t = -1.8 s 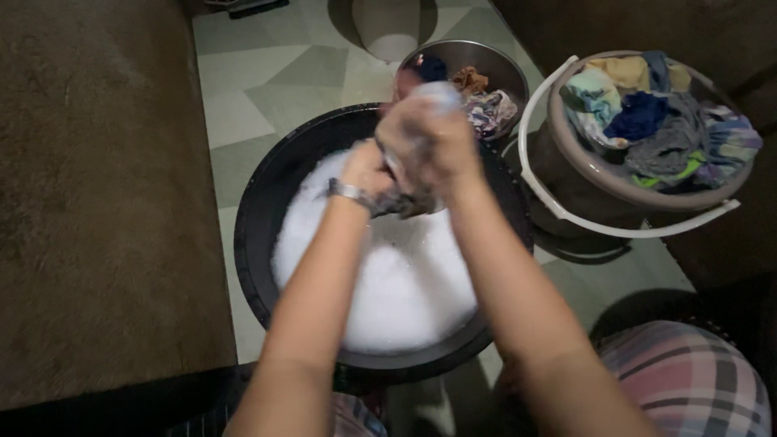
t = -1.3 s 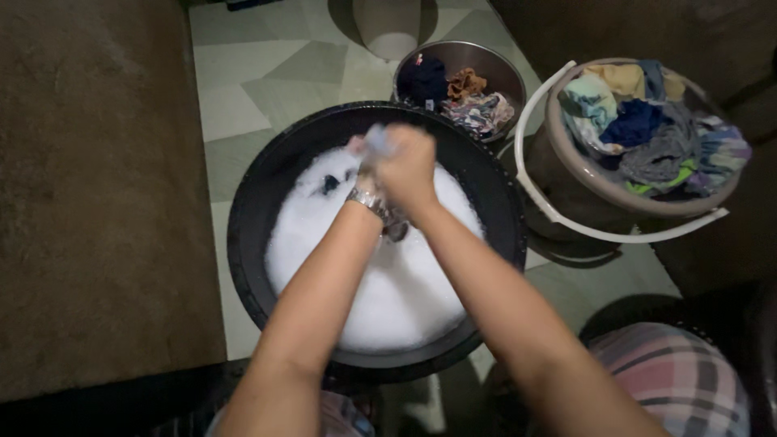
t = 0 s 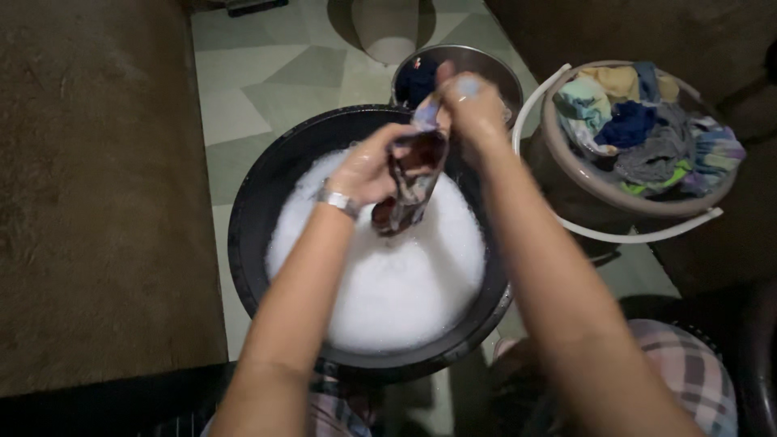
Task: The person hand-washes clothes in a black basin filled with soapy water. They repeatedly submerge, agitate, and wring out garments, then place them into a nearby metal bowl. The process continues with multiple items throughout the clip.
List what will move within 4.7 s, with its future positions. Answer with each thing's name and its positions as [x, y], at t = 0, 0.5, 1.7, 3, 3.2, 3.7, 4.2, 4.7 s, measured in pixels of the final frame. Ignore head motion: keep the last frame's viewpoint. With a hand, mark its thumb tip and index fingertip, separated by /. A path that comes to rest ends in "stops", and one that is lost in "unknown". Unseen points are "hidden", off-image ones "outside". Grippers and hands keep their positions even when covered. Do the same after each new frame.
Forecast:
peach multicolored patterned garment: [413, 170] [437, 145] [411, 176] [383, 153] [421, 204] [391, 180] [411, 193] [404, 167]
left hand: [409, 127]/[406, 148] [374, 145]/[399, 152] [398, 142]/[408, 152] [447, 190]/[447, 190] [420, 139]/[436, 151] [396, 138]/[414, 142] [416, 147]/[422, 154] [366, 118]/[372, 117]
right hand: [443, 85]/[443, 94] outside/[503, 12] [391, 109]/[401, 131] [351, 76]/[350, 78] [420, 154]/[413, 120] [374, 135]/[384, 134] [405, 115]/[417, 135] [434, 167]/[429, 145]

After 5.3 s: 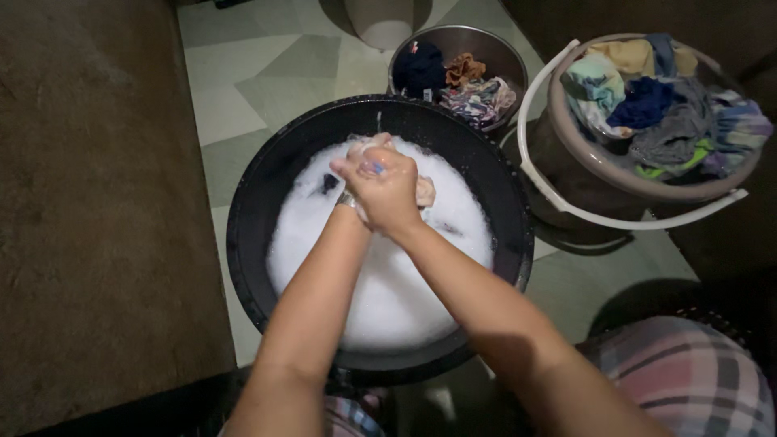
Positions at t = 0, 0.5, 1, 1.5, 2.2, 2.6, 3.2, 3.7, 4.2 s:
peach multicolored patterned garment: [379, 170] [399, 204] [364, 216] [376, 175] [395, 154] [393, 181] [371, 196] [382, 145] [385, 172]
left hand: [391, 134]/[400, 141] [405, 152]/[402, 172] [364, 191]/[364, 193] [380, 134]/[379, 140] [385, 143]/[389, 144] [386, 141]/[391, 137] [364, 169]/[367, 168] [348, 106]/[353, 104] [392, 140]/[393, 145]
right hand: [362, 135]/[384, 150] [389, 128]/[406, 145] [449, 217]/[440, 221] [363, 183]/[373, 158] [389, 123]/[390, 114] [409, 160]/[406, 146] [385, 163]/[377, 161] [409, 163]/[407, 139] [396, 136]/[391, 137]

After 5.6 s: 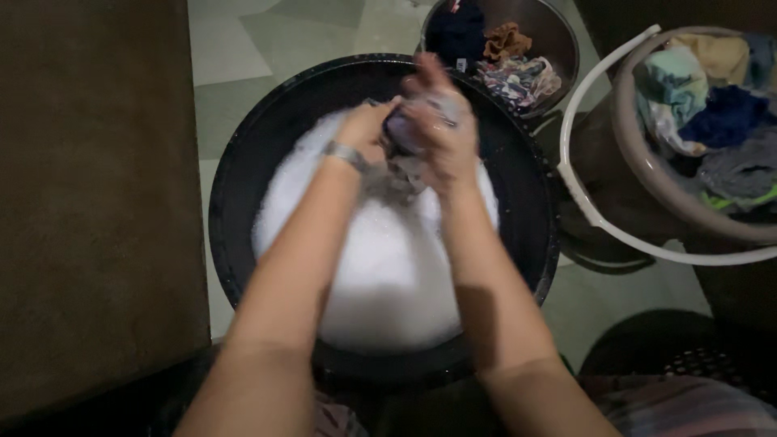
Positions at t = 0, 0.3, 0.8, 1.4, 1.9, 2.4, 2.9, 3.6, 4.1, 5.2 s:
peach multicolored patterned garment: [404, 146] [427, 150] [414, 175] [414, 214] [428, 217] [442, 123] [466, 101] [440, 78] [469, 56] [429, 116]
left hand: [398, 101]/[403, 101] [415, 111]/[425, 114] [389, 141]/[393, 153] [403, 256]/[392, 222] [408, 249]/[396, 222] [440, 138]/[424, 124] [438, 76]/[434, 48] [392, 42]/[449, 67] [477, 25]/[440, 19] [471, 191]/[470, 172]
right hand: [412, 123]/[423, 89] [417, 51]/[422, 70] [465, 109]/[466, 130] [426, 229]/[439, 216] [420, 190]/[418, 184] [482, 45]/[477, 16] [528, 108]/[450, 84] [427, 104]/[465, 28] [512, 26]/[481, 17] [405, 131]/[413, 123]

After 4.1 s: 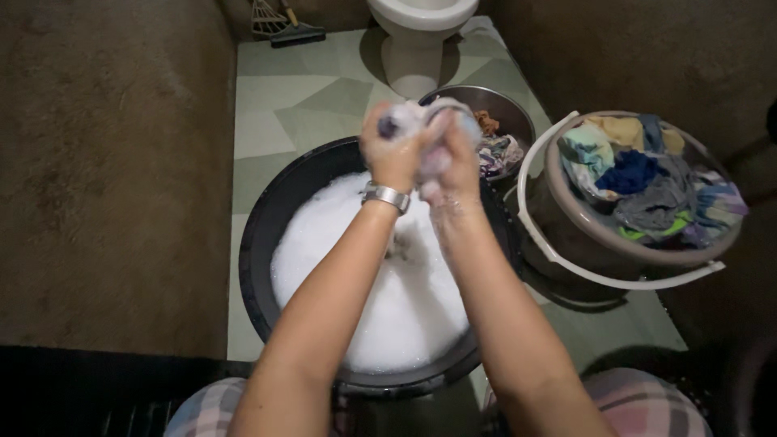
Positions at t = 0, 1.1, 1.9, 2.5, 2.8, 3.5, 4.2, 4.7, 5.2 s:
peach multicolored patterned garment: [425, 134] [396, 168] [401, 216] [467, 181] [532, 181] [689, 150] hidden hidden hidden
left hand: [428, 116]/[405, 112] [433, 225]/[433, 212] [425, 242]/[434, 235] [425, 147]/[446, 158] [466, 144]/[478, 159] [464, 185]/[462, 190] [345, 275]/[328, 251] [358, 290]/[355, 281] [373, 252]/[374, 257]
right hand: [450, 116]/[432, 111] [385, 182]/[391, 177] [384, 197]/[383, 194] [491, 135]/[458, 154] [533, 156]/[520, 148] [684, 166]/[712, 149] [395, 234]/[398, 209] [388, 268]/[384, 242] [375, 232]/[376, 222]

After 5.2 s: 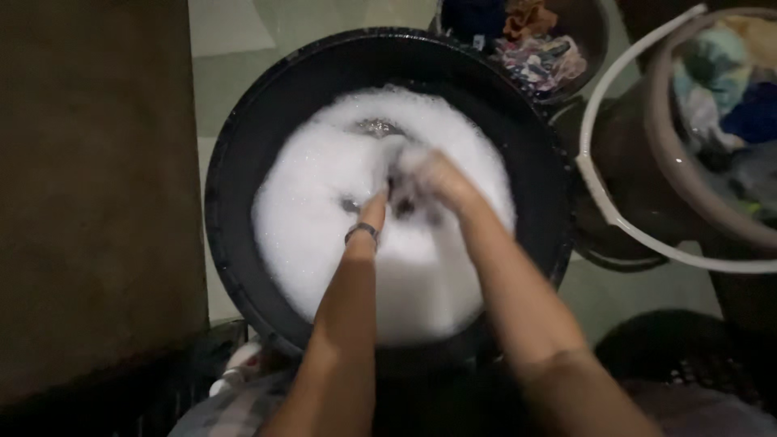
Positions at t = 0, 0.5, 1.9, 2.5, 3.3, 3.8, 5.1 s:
dark garment with pink trim: [407, 188] [436, 137] [489, 122] [442, 150] [479, 148] [450, 209] [424, 196]
left hand: [384, 189]/[384, 192] [403, 107]/[438, 101] [445, 144]/[435, 118] [448, 44]/[460, 29] [467, 34]/[492, 48] [453, 74]/[487, 87] [459, 114]/[463, 127]
right hand: [398, 175]/[399, 160] [487, 103]/[468, 64] outside [499, 125]/[485, 86] [634, 91]/[585, 57] [455, 69]/[468, 97] [413, 77]/[452, 119]

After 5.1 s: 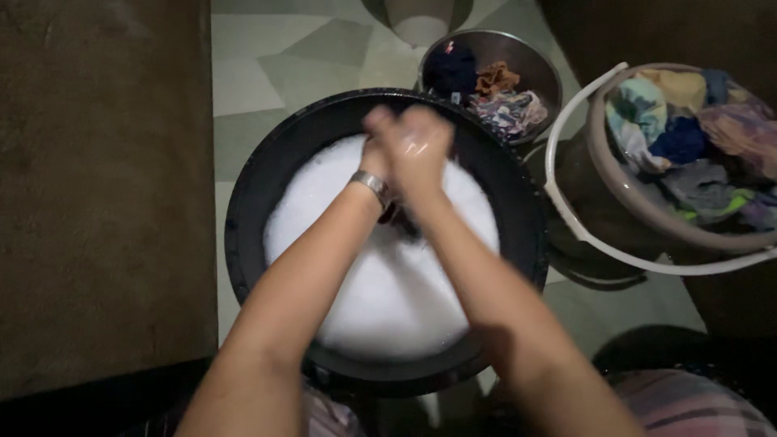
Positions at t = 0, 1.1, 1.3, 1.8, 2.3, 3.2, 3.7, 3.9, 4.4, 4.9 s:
dark garment with pink trim: [402, 206] [391, 182] [397, 154] [401, 204] [408, 148] [397, 207] [416, 188] [403, 190] [389, 170] [423, 194]
left hand: [427, 141]/[432, 152] [392, 126]/[392, 127] [379, 93]/[384, 100] [401, 127]/[416, 138] [399, 72]/[413, 76] [402, 137]/[414, 145] [410, 144]/[422, 153] [413, 142]/[428, 151] [363, 94]/[375, 100] [418, 140]/[432, 150]
right hand: [380, 111]/[413, 140] [396, 155]/[401, 130] [424, 142]/[417, 133] [373, 107]/[395, 122] [414, 190]/[420, 153] [381, 119]/[398, 140] [397, 106]/[407, 128] [364, 159]/[387, 171] [418, 199]/[411, 178] [412, 90]/[436, 118]

